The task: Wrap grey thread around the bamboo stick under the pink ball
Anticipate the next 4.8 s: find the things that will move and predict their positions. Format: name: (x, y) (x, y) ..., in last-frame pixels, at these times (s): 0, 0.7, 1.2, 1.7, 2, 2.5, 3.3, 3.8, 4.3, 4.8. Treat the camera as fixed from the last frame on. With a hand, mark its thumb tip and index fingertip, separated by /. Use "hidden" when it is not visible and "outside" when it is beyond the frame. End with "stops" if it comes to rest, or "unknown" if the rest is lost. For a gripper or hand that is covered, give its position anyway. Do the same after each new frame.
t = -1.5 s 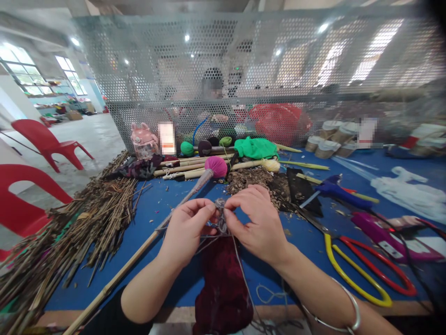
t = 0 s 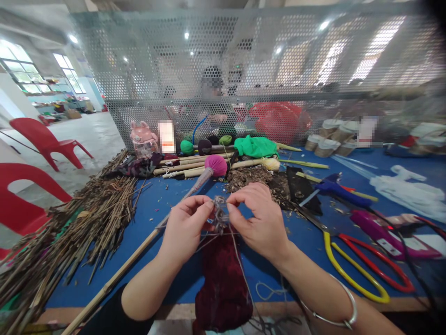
left hand: (215, 201)/(213, 208) (221, 208)/(222, 213) (220, 209)/(219, 210) (217, 202)/(215, 211) (215, 204)/(215, 211) (209, 201)/(214, 206) (217, 210)/(219, 212) (219, 206)/(217, 212) (220, 206)/(217, 213) (216, 210)/(218, 215)
right hand: (232, 204)/(230, 209) (226, 206)/(224, 211) (226, 207)/(224, 213) (229, 206)/(227, 207) (224, 207)/(224, 211) (226, 207)/(224, 204) (229, 209)/(226, 209) (227, 208)/(221, 209) (228, 205)/(225, 209) (226, 211)/(218, 212)

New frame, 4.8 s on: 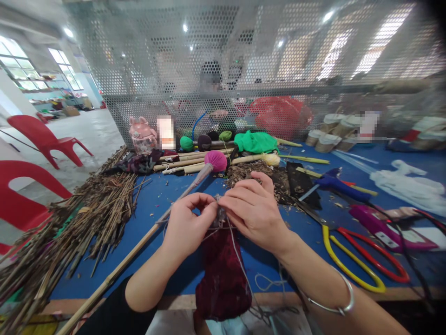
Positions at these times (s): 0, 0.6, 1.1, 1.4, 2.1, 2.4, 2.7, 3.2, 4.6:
tangled grey thread: (220, 211) (217, 211) (221, 214) (216, 213) (219, 211) (218, 210) (214, 200) (221, 203) (218, 206)
left hand: (216, 204)/(217, 209) (208, 199)/(211, 204) (218, 204)/(216, 210) (205, 195)/(205, 195) (212, 204)/(214, 207) (208, 198)/(208, 203) (207, 200)/(209, 204) (210, 203)/(209, 194) (209, 195)/(208, 191)
right hand: (225, 205)/(218, 205) (225, 204)/(219, 203) (225, 204)/(220, 203) (228, 202)/(223, 201) (229, 203)/(219, 205) (232, 198)/(226, 198) (220, 204)/(220, 212) (228, 199)/(219, 198) (227, 198)/(226, 200)

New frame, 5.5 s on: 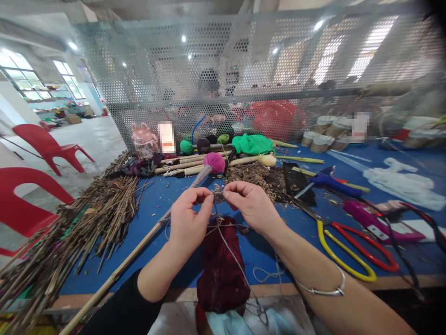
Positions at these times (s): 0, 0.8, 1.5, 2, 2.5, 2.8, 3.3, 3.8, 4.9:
left hand: (209, 197)/(212, 198) (212, 199)/(210, 188) (214, 199)/(217, 196) (223, 208)/(217, 196) (218, 207)/(219, 198) (215, 201)/(216, 196) (215, 196)/(216, 208) (216, 198)/(215, 191) (203, 190)/(205, 191)

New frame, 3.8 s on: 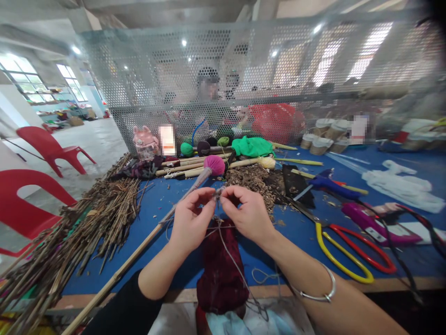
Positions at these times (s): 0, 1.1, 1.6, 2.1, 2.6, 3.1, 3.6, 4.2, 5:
tangled grey thread: (217, 199) (215, 205) (218, 202) (216, 195) (215, 193) (221, 198) (187, 200) (195, 209) (213, 199)
left hand: (215, 201)/(215, 194) (202, 192)/(205, 194) (214, 196)/(212, 202) (206, 191)/(206, 195) (212, 197)/(211, 197) (205, 191)/(198, 188) (183, 179)/(174, 178) (195, 187)/(190, 180) (213, 204)/(209, 200)
right hand: (224, 198)/(222, 202) (223, 201)/(221, 203) (228, 196)/(225, 199) (225, 195)/(222, 196) (225, 196)/(220, 199) (240, 178)/(231, 185) (247, 199)/(245, 204) unknown

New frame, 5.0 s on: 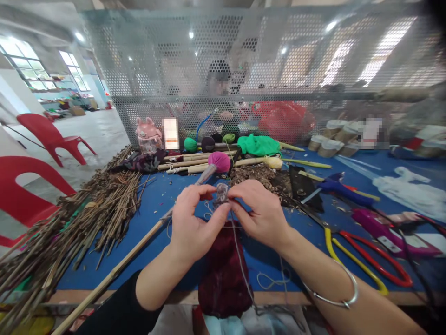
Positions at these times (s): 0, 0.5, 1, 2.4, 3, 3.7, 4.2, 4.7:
tangled grey thread: (221, 197) (220, 208) (224, 210) (223, 201) (231, 178) (267, 171) outside (333, 279)
left hand: (221, 203)/(217, 198) (219, 195)/(218, 199) (198, 188)/(202, 192) (211, 190)/(207, 182) (208, 167)/(210, 174) (66, 173)/(95, 192) (55, 272)/(88, 258) unknown
right hand: (232, 201)/(227, 202) (230, 206)/(225, 204) (239, 206)/(231, 209) (235, 199)/(234, 205) (246, 178)/(245, 184) (270, 172)/(269, 180) (414, 202)/(417, 210) unknown

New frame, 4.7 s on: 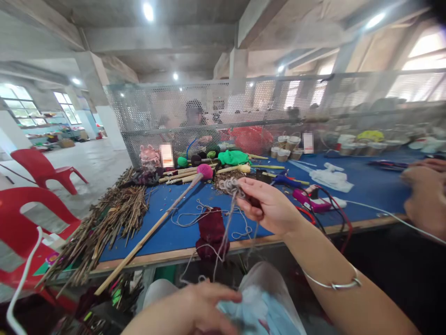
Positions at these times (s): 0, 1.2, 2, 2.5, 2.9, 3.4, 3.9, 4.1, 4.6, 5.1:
tangled grey thread: (231, 188) (199, 214) (225, 198) (218, 214) (215, 213) (213, 207) (205, 176) (207, 170) (213, 177) (214, 183)
left hand: (235, 321)/(243, 319) (188, 212)/(189, 211) (171, 209)/(176, 212) (206, 221)/(204, 208) (213, 214)/(214, 216) (208, 210)/(207, 208) (195, 171)/(192, 175) (206, 169)/(201, 169) (203, 176)/(198, 174) (211, 184)/(209, 186)
right hand: (238, 185)/(241, 192) (226, 206)/(227, 208) (256, 188)/(257, 193) (240, 191)/(242, 196) (240, 193)/(243, 190) (219, 205)/(221, 209) (226, 177)/(224, 180) (214, 170)/(213, 171) (217, 171)/(220, 173) (216, 174)/(217, 173)

